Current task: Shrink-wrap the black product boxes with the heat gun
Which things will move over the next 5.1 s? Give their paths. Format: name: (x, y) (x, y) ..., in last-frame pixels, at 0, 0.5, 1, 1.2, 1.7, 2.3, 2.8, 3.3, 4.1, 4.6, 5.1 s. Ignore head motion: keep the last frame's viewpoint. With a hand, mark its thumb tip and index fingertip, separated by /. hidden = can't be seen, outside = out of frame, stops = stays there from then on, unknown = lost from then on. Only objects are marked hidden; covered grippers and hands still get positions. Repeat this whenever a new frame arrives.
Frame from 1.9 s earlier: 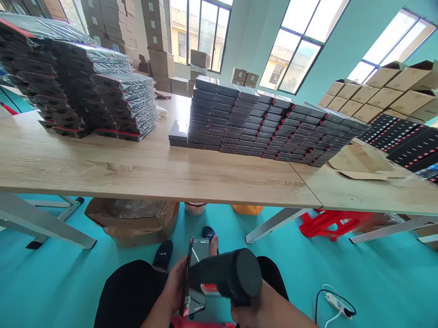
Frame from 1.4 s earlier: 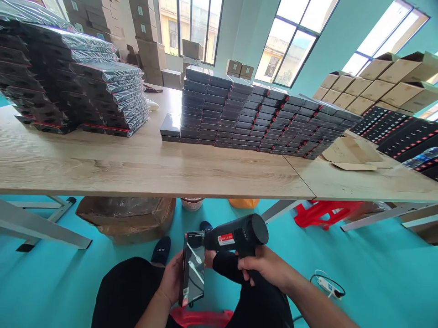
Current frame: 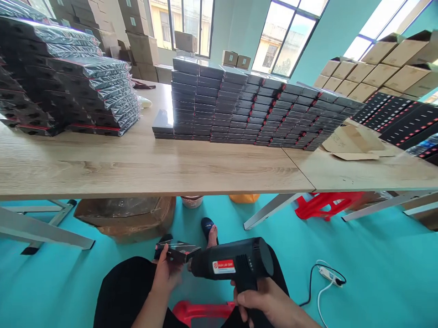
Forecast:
black heat gun: (235, 261) (242, 254) (235, 257) (232, 259) (249, 257) (242, 267) (237, 236) (225, 289) (250, 246) (229, 250) (221, 246)
black product box in plastic film: (177, 251) (187, 250) (174, 250) (182, 250) (183, 255) (185, 259) (193, 271) (183, 268) (190, 268) stops
left hand: (172, 245)/(173, 243) (174, 245)/(174, 245) (173, 246)/(174, 245) (172, 246)/(172, 247) (177, 256)/(178, 247) (182, 259)/(180, 256) (189, 264)/(188, 263) (182, 245)/(186, 247) (188, 249)/(198, 252) unknown

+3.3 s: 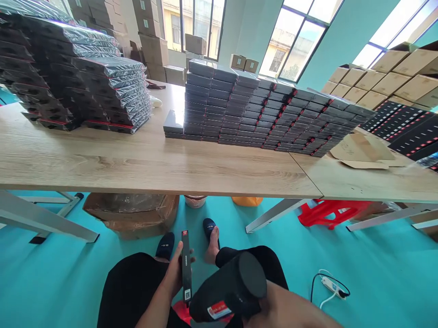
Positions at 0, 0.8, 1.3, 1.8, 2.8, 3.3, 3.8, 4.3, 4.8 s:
black heat gun: (231, 290) (255, 249) (235, 251) (227, 247) (241, 275) (244, 257) (255, 261) (254, 271) (250, 261)
black product box in plastic film: (186, 267) (194, 267) (193, 268) (193, 269) (178, 258) (181, 258) (185, 257) (187, 259) (196, 259)
left hand: (186, 243)/(190, 246) (191, 248)/(202, 251) unknown
right hand: (248, 325)/(245, 318) (257, 263)/(249, 262) (239, 276)/(234, 270) (232, 282)/(231, 280) (244, 311)/(241, 313) (236, 283)/(234, 279) (257, 287)/(249, 284) (255, 310)/(251, 305) (251, 293)/(245, 289)

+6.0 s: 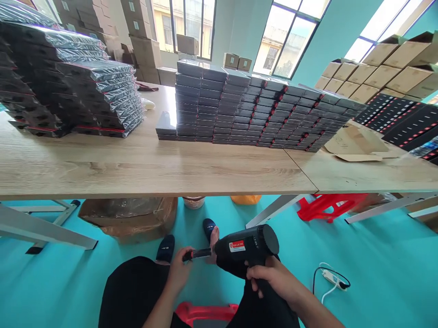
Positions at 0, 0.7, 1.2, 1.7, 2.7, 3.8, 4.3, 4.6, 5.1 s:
black heat gun: (248, 247) (234, 249) (240, 243) (239, 244) (234, 236) (232, 268) (227, 266) (241, 254) (225, 245)
black product box in plastic film: (198, 254) (197, 258) (194, 255) (191, 263) (182, 273) (175, 258) (177, 259) (182, 266) (190, 280)
left hand: (188, 262)/(193, 250) (188, 264)/(194, 252) (188, 259)/(191, 250) (184, 261)/(187, 253) (182, 247)/(192, 247) (168, 247)/(174, 246) (171, 248)/(172, 250) unknown
right hand: (245, 270)/(242, 265) (230, 281)/(228, 273) (241, 270)/(238, 265) (239, 272)/(235, 266) (235, 261)/(231, 258) (238, 306)/(235, 302) (227, 302)/(228, 302) (237, 288)/(234, 282) (230, 271)/(227, 264)

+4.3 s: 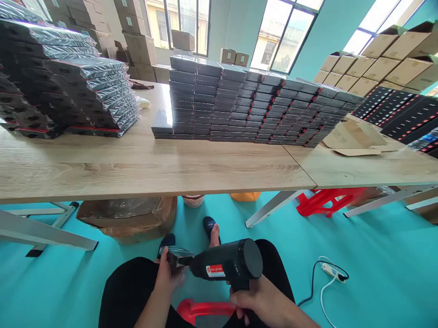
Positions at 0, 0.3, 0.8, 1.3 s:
black heat gun: (228, 263) (242, 251) (226, 243) (235, 239)
black product box in plastic film: (179, 258) (184, 264) (193, 278) (193, 272)
right hand: (229, 300)/(230, 300) (238, 285)/(235, 280) (232, 269)/(228, 261) (239, 266)/(236, 261)

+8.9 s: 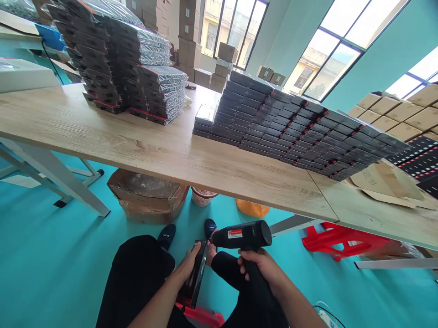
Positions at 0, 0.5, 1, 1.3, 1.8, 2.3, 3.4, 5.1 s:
black heat gun: (243, 237) (235, 248) (244, 277) (255, 266) (259, 256) (252, 258) (262, 252) (245, 269)
black product box in plastic film: hidden (194, 271) (190, 257) (196, 257) (196, 253) (197, 250) (202, 262) (201, 260)
right hand: (240, 251)/(238, 255) (235, 284)/(234, 277) (249, 302)/(241, 299) (258, 281)/(248, 282) (260, 267)/(250, 268) (246, 287)/(240, 284) (264, 265)/(254, 265) (254, 305)/(248, 295)

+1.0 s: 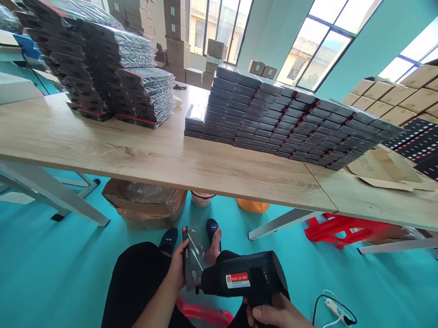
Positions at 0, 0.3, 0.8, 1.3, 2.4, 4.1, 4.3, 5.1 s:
black heat gun: (246, 277) (257, 265) (260, 254) (253, 257) (262, 251) (246, 269) (246, 270) (251, 284)
black product box in plastic film: (192, 260) (198, 260) (198, 256) (198, 252) (204, 265) (203, 262) (202, 260) (198, 251)
right hand: (252, 303)/(245, 299) (260, 280)/(251, 282) (262, 266)/(253, 267) (248, 288)/(243, 285) (265, 264)/(256, 264) (257, 306)/(251, 296) (251, 302)/(245, 291) (247, 321)/(244, 316)

